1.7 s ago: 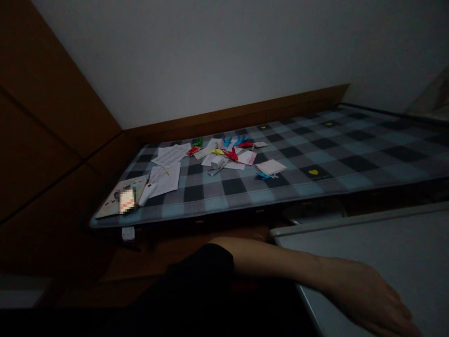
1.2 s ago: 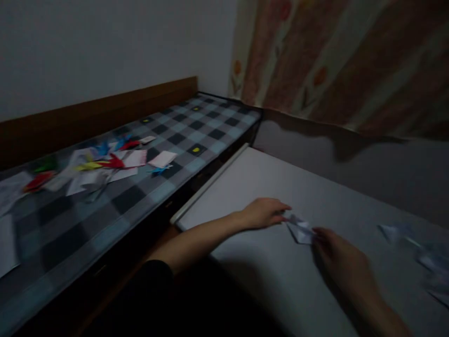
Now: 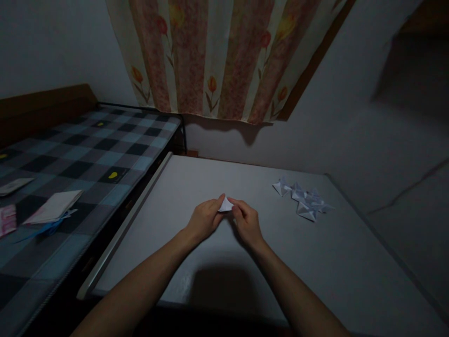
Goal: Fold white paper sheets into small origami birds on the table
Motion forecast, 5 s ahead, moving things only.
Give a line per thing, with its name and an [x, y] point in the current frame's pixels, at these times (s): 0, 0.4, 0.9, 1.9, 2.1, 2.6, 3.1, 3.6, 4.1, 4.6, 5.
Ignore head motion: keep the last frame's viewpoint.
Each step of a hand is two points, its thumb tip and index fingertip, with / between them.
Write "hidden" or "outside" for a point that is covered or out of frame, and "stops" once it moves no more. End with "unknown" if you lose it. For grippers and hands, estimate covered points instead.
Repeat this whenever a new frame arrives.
left hand: [222, 212]/[227, 196] [223, 209]/[222, 207] [216, 206]/[223, 201] [225, 210]/[220, 197] [225, 210]/[224, 205] [223, 202]/[222, 202] [223, 213]/[228, 201] [227, 216]/[232, 204] [222, 216]/[226, 208] [216, 206]/[220, 201] [215, 206]/[217, 197]
right hand: [231, 207]/[226, 201] [229, 209]/[227, 194] [237, 208]/[231, 203] [235, 208]/[237, 205] [238, 205]/[241, 199] [231, 212]/[235, 194] [232, 209]/[232, 201] [233, 213]/[231, 200] [242, 211]/[235, 202] [234, 209]/[233, 202] [237, 210]/[233, 200]

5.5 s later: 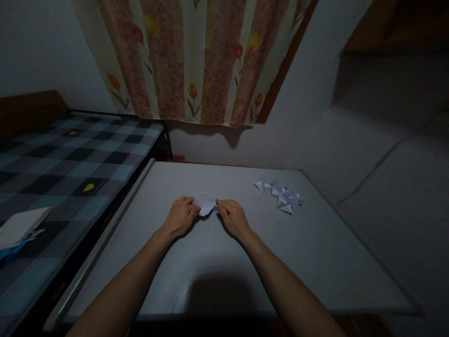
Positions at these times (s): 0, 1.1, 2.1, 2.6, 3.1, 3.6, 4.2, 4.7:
white origami paper sheet: [205, 204] [211, 201] [211, 208] [214, 205] [212, 200] [205, 204] [214, 199] [216, 204]
left hand: [199, 208]/[202, 211] [206, 212]/[204, 197] [198, 209]/[197, 211] [201, 210]/[199, 213] [214, 224]/[223, 212] [209, 217]/[212, 204] [197, 212]/[206, 206] [203, 214]/[206, 212]
right hand: [220, 206]/[212, 203] [215, 207]/[215, 198] [223, 209]/[219, 206] [225, 203]/[231, 191] [220, 205]/[219, 199] [218, 210]/[214, 199] [224, 211]/[215, 210] [229, 216]/[227, 217]

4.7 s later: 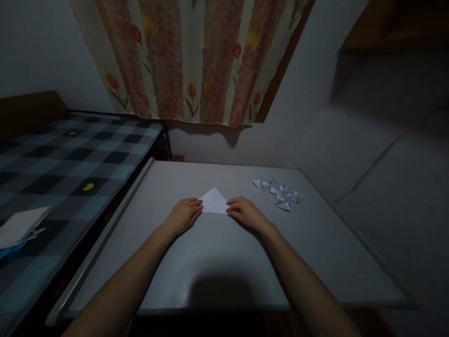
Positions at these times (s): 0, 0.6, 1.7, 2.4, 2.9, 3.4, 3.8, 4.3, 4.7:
white origami paper sheet: [214, 201] [211, 198] [214, 200] [216, 199] [217, 204] [216, 200] [220, 207] [197, 205] [191, 210]
left hand: [201, 212]/[205, 209] [197, 211]/[202, 201] [191, 197]/[193, 198] [184, 194]/[184, 195] [184, 196]/[183, 195] [190, 197]/[184, 187] [199, 212]/[203, 208] unknown
right hand: [227, 213]/[225, 214] [232, 210]/[226, 211] [237, 193]/[237, 199] [240, 193]/[243, 200] [239, 196]/[239, 199] [241, 193]/[243, 196] [242, 193]/[244, 197] [229, 205]/[230, 200] [211, 215]/[215, 200]

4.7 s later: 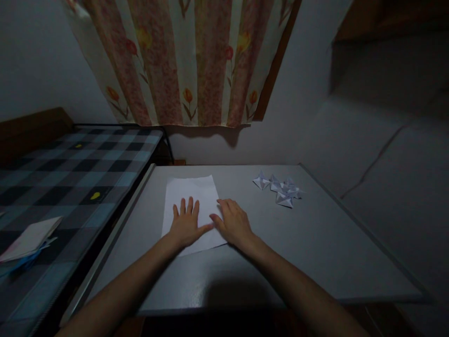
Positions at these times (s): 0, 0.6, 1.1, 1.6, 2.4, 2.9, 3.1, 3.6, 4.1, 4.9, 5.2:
white origami paper sheet: [192, 212] [188, 217] [170, 199] [168, 191] stops
white origami paper sheet: [260, 181] [260, 181] [260, 181] [264, 184] [219, 211] [216, 211] [219, 214] [215, 207] [213, 200] [215, 210] [215, 211]
left hand: [210, 220]/[197, 198] [192, 253]/[195, 221] [176, 222]/[171, 202] [174, 208]/[170, 192] [213, 210]/[216, 211] [214, 213]/[217, 201] [224, 227]/[221, 200] [214, 212]/[214, 195] [207, 209]/[214, 203] [209, 214]/[214, 211] [211, 214]/[209, 209]
right hand: [212, 215]/[215, 201] [183, 196]/[182, 183] [174, 176]/[178, 169] [255, 183]/[258, 176] [225, 212]/[221, 207] [218, 209]/[218, 210] [222, 205]/[216, 205] [218, 209]/[211, 202] [225, 206]/[217, 201] [224, 205]/[223, 208] [220, 211]/[225, 204]

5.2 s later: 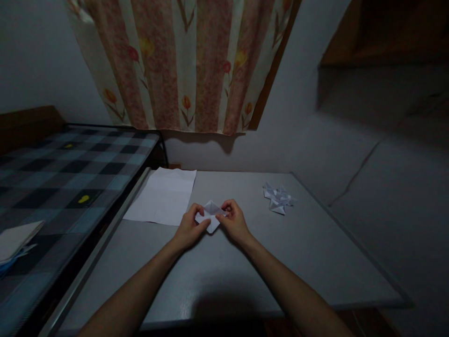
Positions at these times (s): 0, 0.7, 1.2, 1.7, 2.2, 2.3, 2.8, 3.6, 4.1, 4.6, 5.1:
white origami paper sheet: [211, 216] [211, 209] [209, 212] [214, 213] [214, 215] [212, 214] [211, 216] [211, 220] [215, 219] [219, 229] [215, 231]
left hand: [207, 219]/[205, 214] [205, 220]/[211, 212] [206, 211]/[205, 222] [215, 224]/[206, 209] [203, 215]/[206, 207] [199, 213]/[203, 205] [205, 224]/[204, 225] [203, 229]/[205, 219] [207, 219]/[208, 221] [215, 233]/[215, 225] [209, 220]/[209, 221]
right hand: [216, 216]/[221, 209] [221, 213]/[220, 214] [218, 218]/[212, 211] [216, 213]/[215, 215] [220, 214]/[217, 213] [222, 213]/[217, 209] [219, 222]/[217, 219] [224, 223]/[218, 217] [224, 213]/[220, 215] [222, 213]/[223, 211] [217, 228]/[221, 220]

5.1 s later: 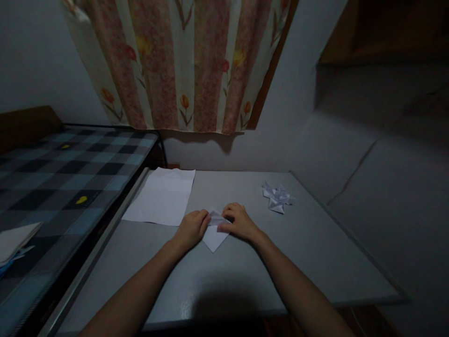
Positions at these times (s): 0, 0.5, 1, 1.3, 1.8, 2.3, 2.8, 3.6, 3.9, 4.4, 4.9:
white origami paper sheet: [215, 230] [215, 229] [217, 233] [217, 240] [214, 223] [211, 208] [215, 203] [216, 210] [216, 210] [217, 213] [222, 215]
left hand: [209, 219]/[208, 220] [211, 223]/[210, 220] [214, 226]/[214, 209] [214, 223]/[213, 213] [199, 209]/[198, 202] [195, 206]/[191, 194] [192, 203]/[188, 216] [202, 217]/[207, 213] [207, 222]/[205, 217] [205, 222]/[203, 219] [202, 219]/[206, 211]
right hand: [217, 227]/[221, 219] [219, 221]/[218, 214] [222, 218]/[221, 216] [220, 216]/[221, 215] [229, 220]/[222, 202] [228, 220]/[223, 201] [232, 201]/[232, 211] [226, 221]/[224, 211] [229, 219]/[228, 219] [229, 221]/[232, 220] [240, 208]/[238, 204]

